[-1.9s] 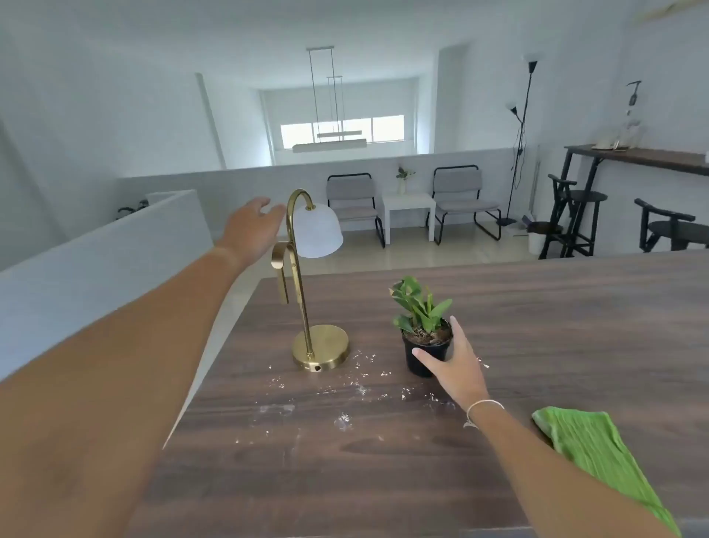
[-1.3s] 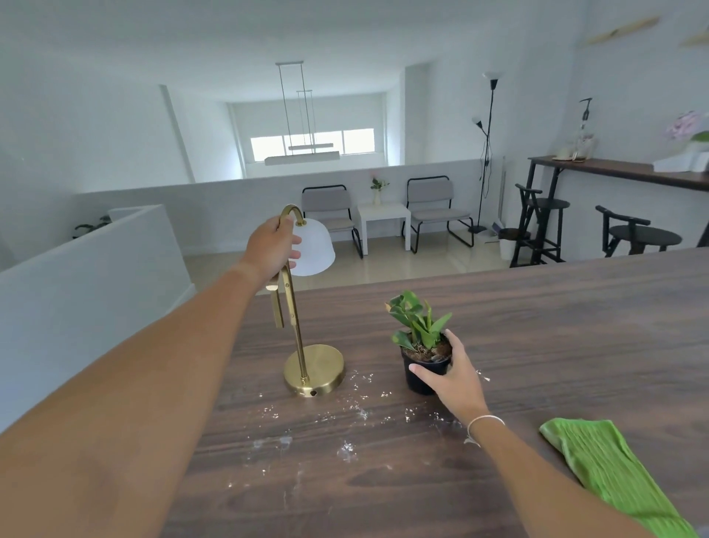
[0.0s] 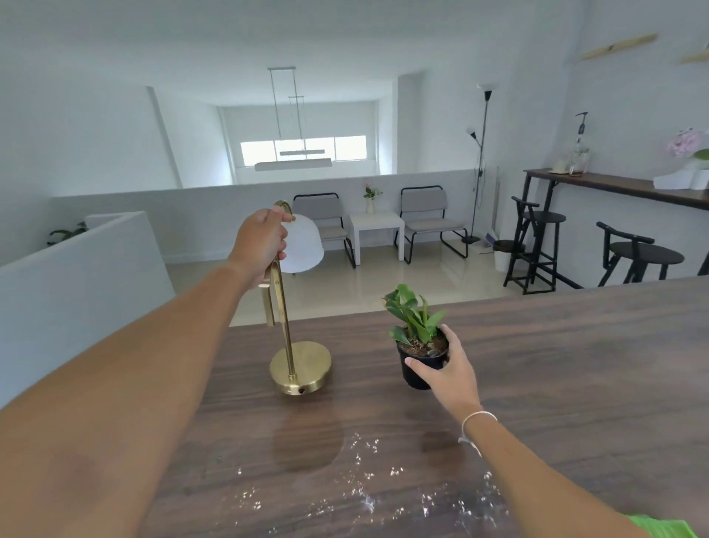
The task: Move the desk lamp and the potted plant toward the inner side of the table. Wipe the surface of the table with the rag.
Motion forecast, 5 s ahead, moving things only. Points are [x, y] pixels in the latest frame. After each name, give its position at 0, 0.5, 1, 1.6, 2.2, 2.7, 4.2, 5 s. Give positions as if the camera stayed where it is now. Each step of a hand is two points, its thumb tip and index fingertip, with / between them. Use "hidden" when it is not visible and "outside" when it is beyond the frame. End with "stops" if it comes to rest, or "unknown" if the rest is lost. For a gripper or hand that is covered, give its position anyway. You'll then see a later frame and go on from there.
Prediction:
brass desk lamp with white shade: [281, 304] [298, 271] [298, 281] stops
small plant in black pot: [420, 342] [399, 310] stops
green rag: [665, 528] [665, 528] [665, 528] [665, 528] [665, 528] [644, 526] [398, 531] [529, 477]
left hand: [277, 213]/[293, 217] [290, 199]/[303, 205] [293, 208]/[305, 215] [285, 224]/[293, 232] [268, 359]/[285, 360] outside outside outside
right hand: [406, 362]/[437, 325] [387, 324]/[409, 297] [385, 326]/[408, 299] [410, 330]/[441, 300] [472, 454]/[491, 409] outside/[605, 512] outside [522, 520]/[502, 474]

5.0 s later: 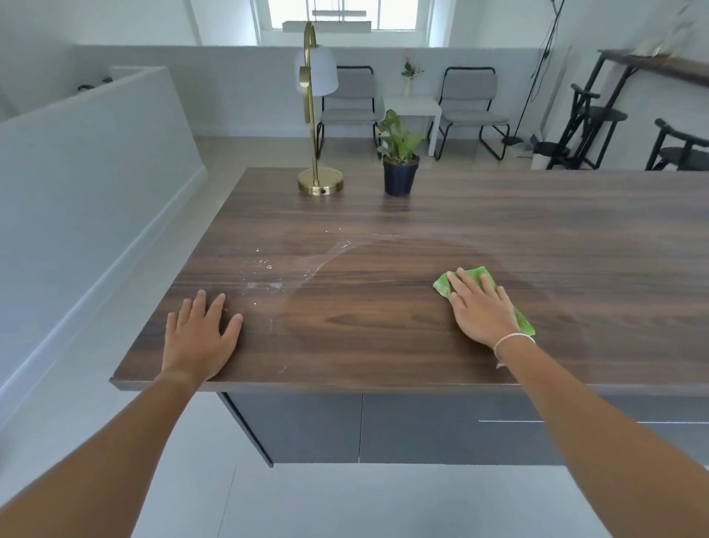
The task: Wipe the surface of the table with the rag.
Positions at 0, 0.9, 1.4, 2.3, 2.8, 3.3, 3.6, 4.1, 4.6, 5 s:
green rag: [482, 297] [441, 332] [497, 296] [545, 283] [491, 284] [420, 259] [454, 228] [401, 233] [348, 257] [250, 252]
left hand: [235, 316]/[219, 295] [288, 314]/[274, 289] [287, 314]/[273, 290] [289, 313]/[274, 289] [288, 311]/[274, 287] [289, 311]/[275, 286] [300, 307]/[284, 282] [283, 304]/[269, 278] [199, 310]/[184, 292] [197, 311]/[183, 290]
right hand: [457, 293]/[452, 270] [410, 342]/[396, 315] [470, 297]/[462, 273] [520, 277]/[513, 257] [465, 285]/[457, 265] [400, 269]/[385, 252] [434, 226]/[424, 212] [383, 238]/[368, 226] [335, 270]/[317, 253] [235, 259]/[219, 249]

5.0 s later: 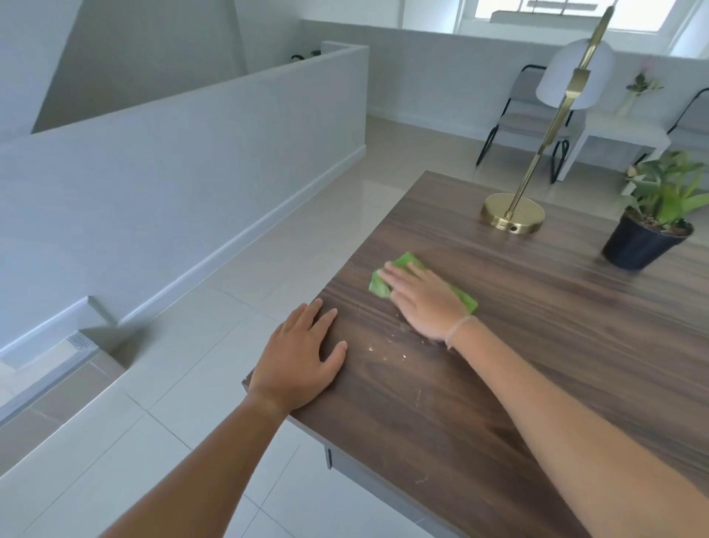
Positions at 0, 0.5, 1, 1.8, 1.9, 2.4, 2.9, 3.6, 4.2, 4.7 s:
green rag: [417, 286] [405, 253] [397, 240] [485, 302] [510, 302] [429, 361] [435, 362] [360, 298] [317, 402] [516, 484]
left hand: [343, 338]/[334, 303] [343, 338]/[335, 300] [344, 338]/[335, 300] [343, 338]/[334, 302] [343, 337]/[334, 302] [337, 332]/[333, 304] [469, 348]/[443, 303] [389, 287]/[376, 253] [362, 392]/[356, 337] [572, 492]/[562, 418]
right hand: [395, 286]/[380, 266] [384, 253]/[374, 235] [376, 238]/[365, 223] [462, 304]/[446, 281] [486, 296]/[475, 273] [456, 329]/[452, 298] [557, 385]/[557, 353] [555, 384]/[556, 351] [555, 386]/[556, 355] [638, 430]/[628, 390]

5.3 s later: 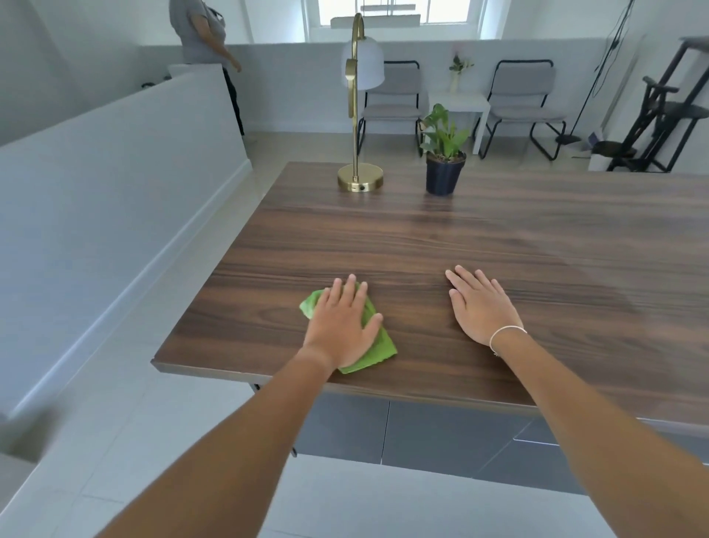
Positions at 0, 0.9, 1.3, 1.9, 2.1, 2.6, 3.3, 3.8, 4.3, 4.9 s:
green rag: [350, 329] [429, 320] [555, 327] [615, 320] [567, 332] [522, 258] [501, 236] [553, 243] [558, 257] [322, 293]
left hand: [375, 312]/[360, 278] [256, 315]/[249, 288] [359, 301]/[355, 272] [430, 308]/[422, 278] [430, 307]/[423, 278] [355, 251]/[351, 231] [362, 241]/[361, 220] [361, 241]/[361, 221] [354, 237]/[349, 220] [229, 284]/[234, 266]
right hand: [455, 291]/[450, 271] [384, 308]/[382, 280] [517, 308]/[520, 283] [578, 301]/[570, 275] [526, 326]/[514, 294] [492, 244]/[501, 226] [474, 223]/[482, 207] [525, 230]/[530, 214] [528, 243]/[536, 227] [288, 284]/[300, 258]

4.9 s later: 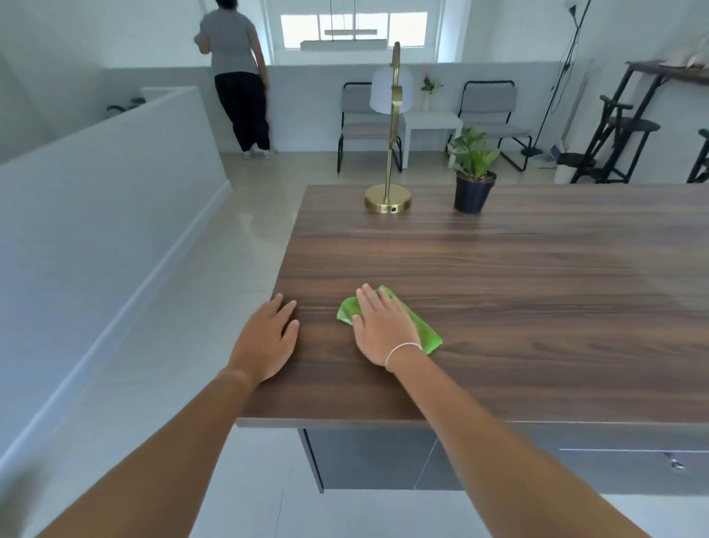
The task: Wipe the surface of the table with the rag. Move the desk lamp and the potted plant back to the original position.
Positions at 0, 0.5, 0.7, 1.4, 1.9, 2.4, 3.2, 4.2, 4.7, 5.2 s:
brass desk lamp with white shade: [392, 133] [392, 133] [392, 133] [392, 133] [392, 133] [392, 133] [392, 133] [387, 139] [386, 140] [392, 151]
small plant in black pot: [474, 174] [474, 174] [474, 174] [474, 174] [474, 174] [474, 174] [474, 174] [474, 174] [475, 176] [494, 187]
green rag: [390, 321] [507, 360] [441, 356] [394, 281] [424, 310] [693, 357] outside stops
left hand: [295, 319]/[293, 298] [301, 331]/[298, 307] [305, 328]/[302, 305] [296, 334]/[292, 312] [296, 335]/[292, 314] [379, 320]/[374, 299] [406, 256]/[393, 240] [394, 38]/[401, 58] [400, 39]/[420, 55] [408, 37]/[429, 54]
right hand: [357, 313]/[361, 286] [472, 331]/[475, 304] [410, 328]/[413, 298] [375, 276]/[376, 257] [383, 308]/[380, 281] [613, 329]/[620, 307] [538, 234]/[541, 220] [463, 180]/[495, 160] [462, 185]/[488, 168] [481, 198]/[510, 177]

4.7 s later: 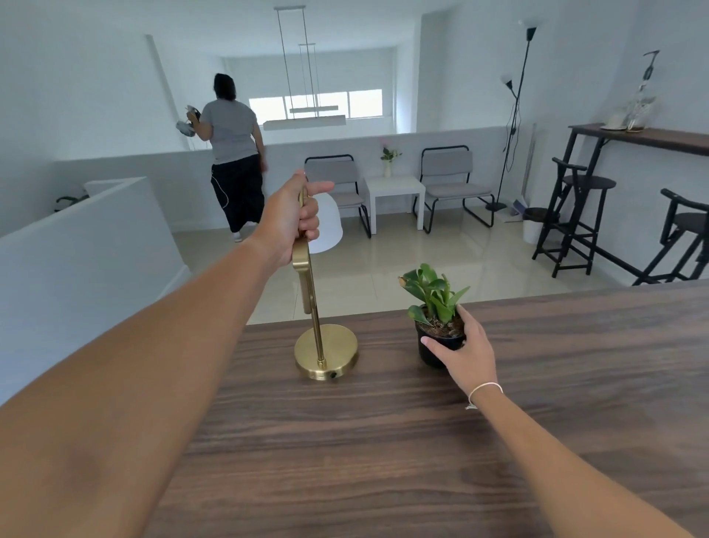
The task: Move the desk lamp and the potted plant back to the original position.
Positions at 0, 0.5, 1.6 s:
brass desk lamp with white shade: [310, 284] [313, 315] [296, 497]
small plant in black pot: [439, 322] [468, 355] outside
left hand: [302, 172]/[334, 189] [300, 181]/[338, 201] [252, 313]/[344, 353]
right hand: [423, 339]/[456, 305] [452, 378]/[487, 333] outside/[574, 484]

